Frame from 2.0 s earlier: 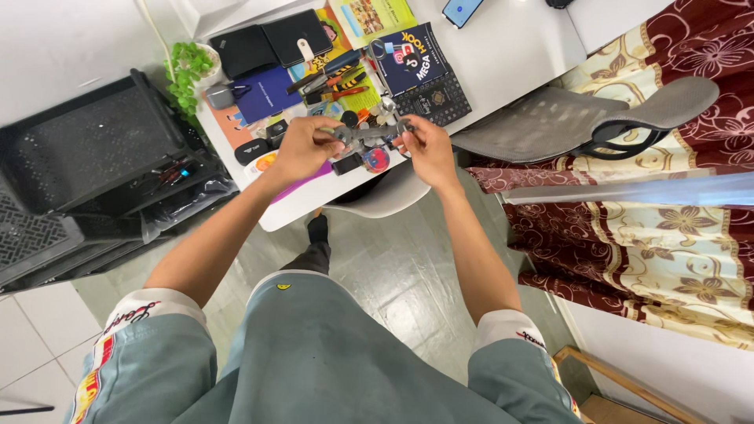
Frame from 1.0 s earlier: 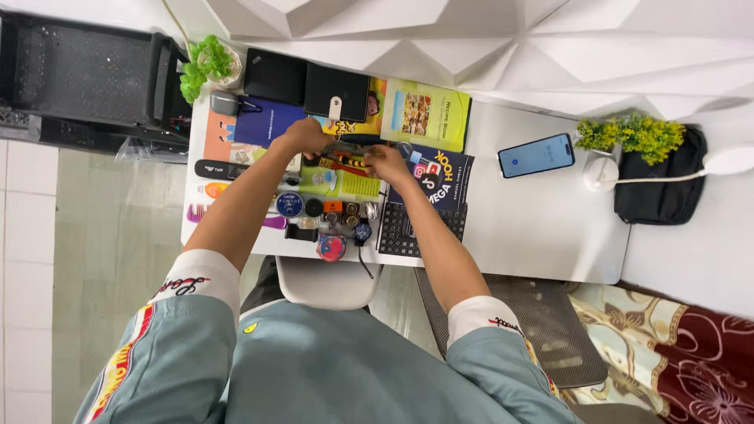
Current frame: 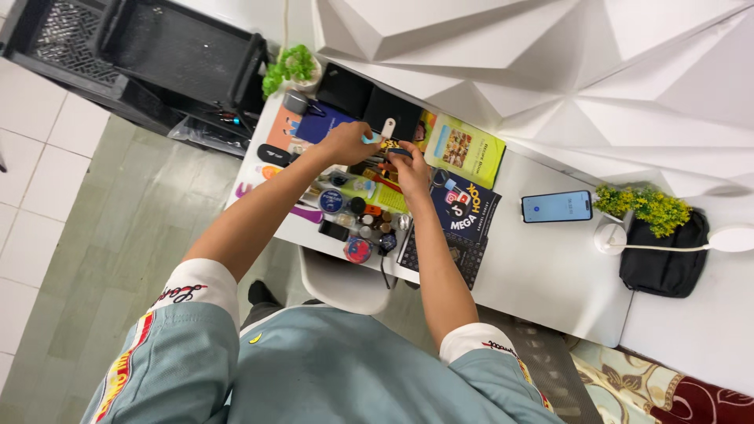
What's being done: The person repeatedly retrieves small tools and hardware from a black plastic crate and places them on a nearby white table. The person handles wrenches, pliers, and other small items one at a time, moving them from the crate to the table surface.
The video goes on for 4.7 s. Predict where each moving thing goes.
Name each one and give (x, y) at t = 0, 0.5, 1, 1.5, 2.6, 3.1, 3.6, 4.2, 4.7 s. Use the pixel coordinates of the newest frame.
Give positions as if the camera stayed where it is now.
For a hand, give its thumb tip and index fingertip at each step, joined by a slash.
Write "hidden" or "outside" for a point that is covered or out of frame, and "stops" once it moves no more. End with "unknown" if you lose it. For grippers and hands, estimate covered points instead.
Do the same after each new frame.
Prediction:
black bent hex key wrench: hidden hidden hidden hidden hidden hidden (255, 104) (238, 109) (248, 140)
left hand: (377, 148)/(366, 138) (214, 181)/(215, 172) (97, 193)/(104, 192) (81, 142)/(87, 143) (184, 117)/(187, 111) (236, 133)/(234, 114) (242, 128)/(236, 107) (221, 109)/(218, 96) (230, 133)/(233, 129)
right hand: (394, 154)/(397, 143) (256, 175)/(266, 158) (165, 180)/(176, 163) (133, 145)/(144, 133) (209, 126)/(219, 117) (244, 122)/(246, 117) (261, 112)/(264, 110) (258, 124)/(262, 124) (266, 157)/(265, 157)

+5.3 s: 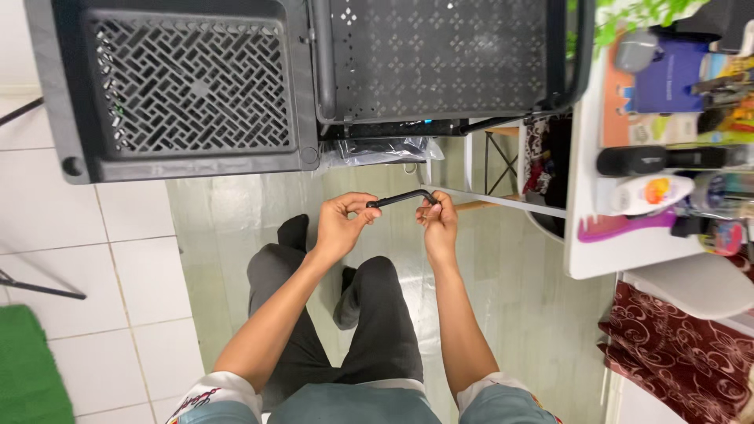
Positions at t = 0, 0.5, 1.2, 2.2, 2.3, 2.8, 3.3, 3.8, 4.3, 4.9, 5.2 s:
black bent hex key wrench: (403, 197) (466, 242) outside outside outside outside outside outside hidden hidden hidden
left hand: (380, 211)/(376, 202) (398, 283)/(384, 272) outside outside outside outside outside outside outside outside outside
right hand: (436, 201)/(427, 198) (537, 253)/(517, 245) outside outside outside outside outside outside outside outside outside/(742, 360)

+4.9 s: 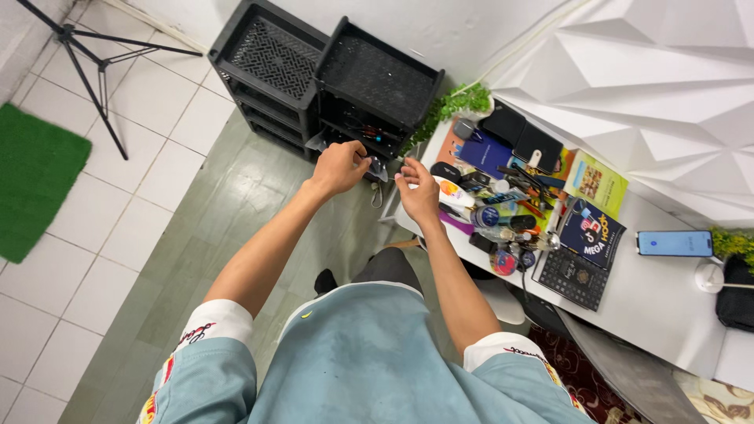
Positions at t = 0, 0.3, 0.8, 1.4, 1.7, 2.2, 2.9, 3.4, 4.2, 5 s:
small black flashlight with blue ring: (373, 135) (373, 135) (373, 135) (373, 135) (373, 135) (373, 135) (372, 140) (371, 144) (361, 153) (334, 130)
left hand: (369, 162)/(364, 156) (325, 162)/(319, 158) (320, 131)/(317, 127) (327, 136)/(328, 134) (336, 146)/(338, 143) (347, 144)/(349, 141) (350, 152)/(352, 139) (360, 149)/(362, 137) (359, 152)/(362, 148) (331, 134)/(337, 133)
right hand: (397, 176)/(407, 158) (360, 176)/(368, 159) (340, 151)/(350, 139) (334, 150)/(349, 142) (338, 157)/(349, 152) (355, 150)/(360, 146) (379, 155)/(382, 146) (375, 147)/(376, 142) (359, 154)/(364, 149) (328, 122)/(336, 119)

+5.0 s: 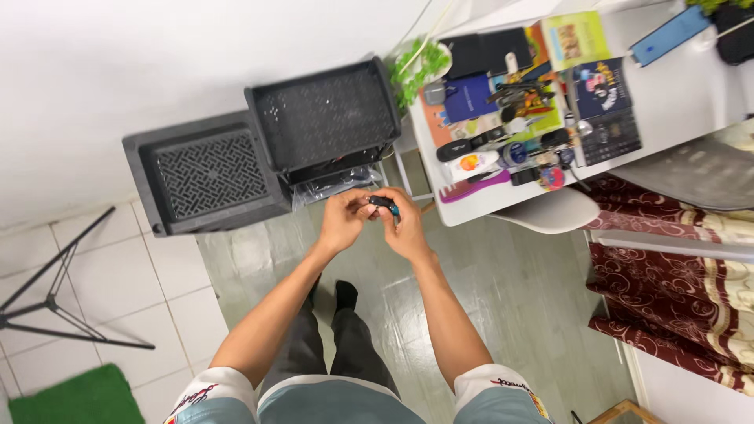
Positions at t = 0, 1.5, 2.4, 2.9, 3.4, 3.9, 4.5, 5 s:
small black flashlight with blue ring: (384, 205) (622, 200) (594, 67) (547, 72) (564, 69) (545, 66) stops
left hand: (370, 205)/(375, 199) (635, 197)/(633, 191) (606, 55)/(596, 57) (593, 59)/(581, 65) (608, 51)/(595, 54) (627, 67)/(609, 75) (494, 262)/(482, 260) (419, 274)/(412, 274)
right hand: (379, 206)/(379, 195) (639, 210)/(658, 192) (619, 67)/(624, 48) (558, 75)/(562, 61) (585, 67)/(586, 54) (617, 82)/(611, 71) (506, 232)/(497, 217) (427, 244)/(420, 229)

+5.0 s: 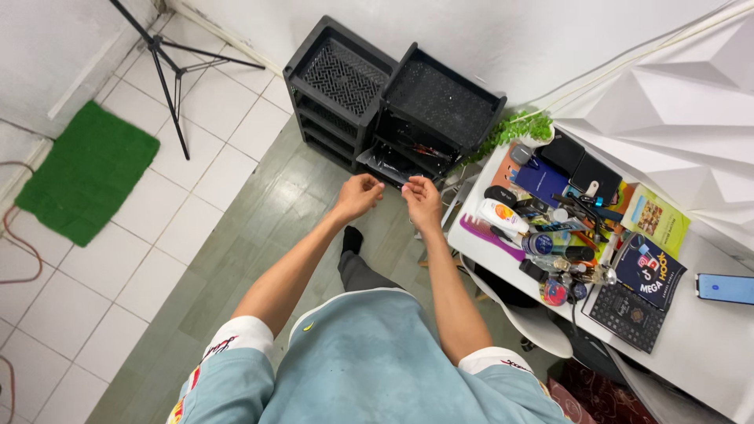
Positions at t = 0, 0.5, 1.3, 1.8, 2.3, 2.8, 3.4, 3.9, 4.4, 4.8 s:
small silver wrench: hidden hidden hidden hidden (415, 137) (423, 139) (412, 172) (402, 175) (394, 180) (406, 213)
left hand: (382, 184)/(379, 188) (375, 138)/(371, 146) (393, 137)/(388, 144) (408, 162)/(409, 155) (415, 165)/(412, 156) (411, 157)/(410, 153) (407, 168)/(410, 165) (396, 170)/(397, 167) (384, 162)/(385, 164) (400, 191)/(399, 192)
right hand: (404, 187)/(410, 179) (383, 154)/(388, 147) (394, 157)/(402, 155) (416, 162)/(423, 159) (422, 145)/(426, 139) (431, 146)/(432, 146) (420, 182)/(423, 179) (410, 188)/(411, 187) (405, 198)/(405, 199) (415, 233)/(414, 233)

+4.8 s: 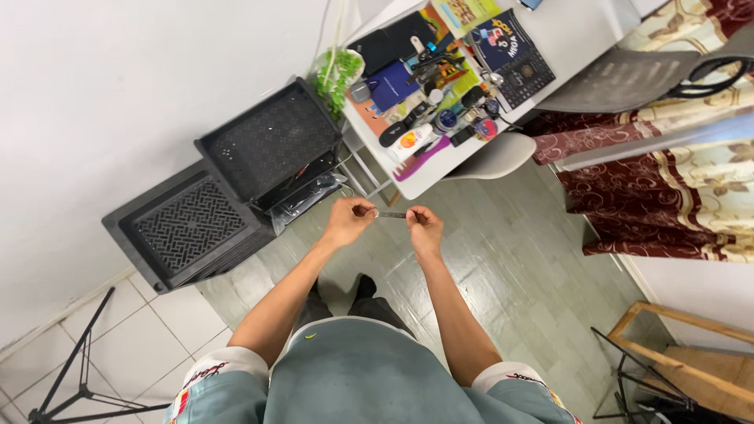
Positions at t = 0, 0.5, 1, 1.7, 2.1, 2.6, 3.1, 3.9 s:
small silver wrench: (392, 214) (483, 175) (516, 105) (512, 6) (465, 17) (459, 25) hidden hidden
left hand: (375, 213)/(373, 213) (472, 170)/(470, 170) (510, 101)/(508, 96) (507, 10)/(497, 0) (457, 25)/(447, 18) (468, 30)/(447, 30) outside (424, 119)/(407, 123)
right hand: (408, 211)/(407, 212) (495, 178)/(495, 174) (526, 121)/(526, 111) (518, 18)/(514, 12) (478, 13)/(470, 8) (470, 29)/(462, 20) (482, 1)/outside (430, 113)/(416, 94)

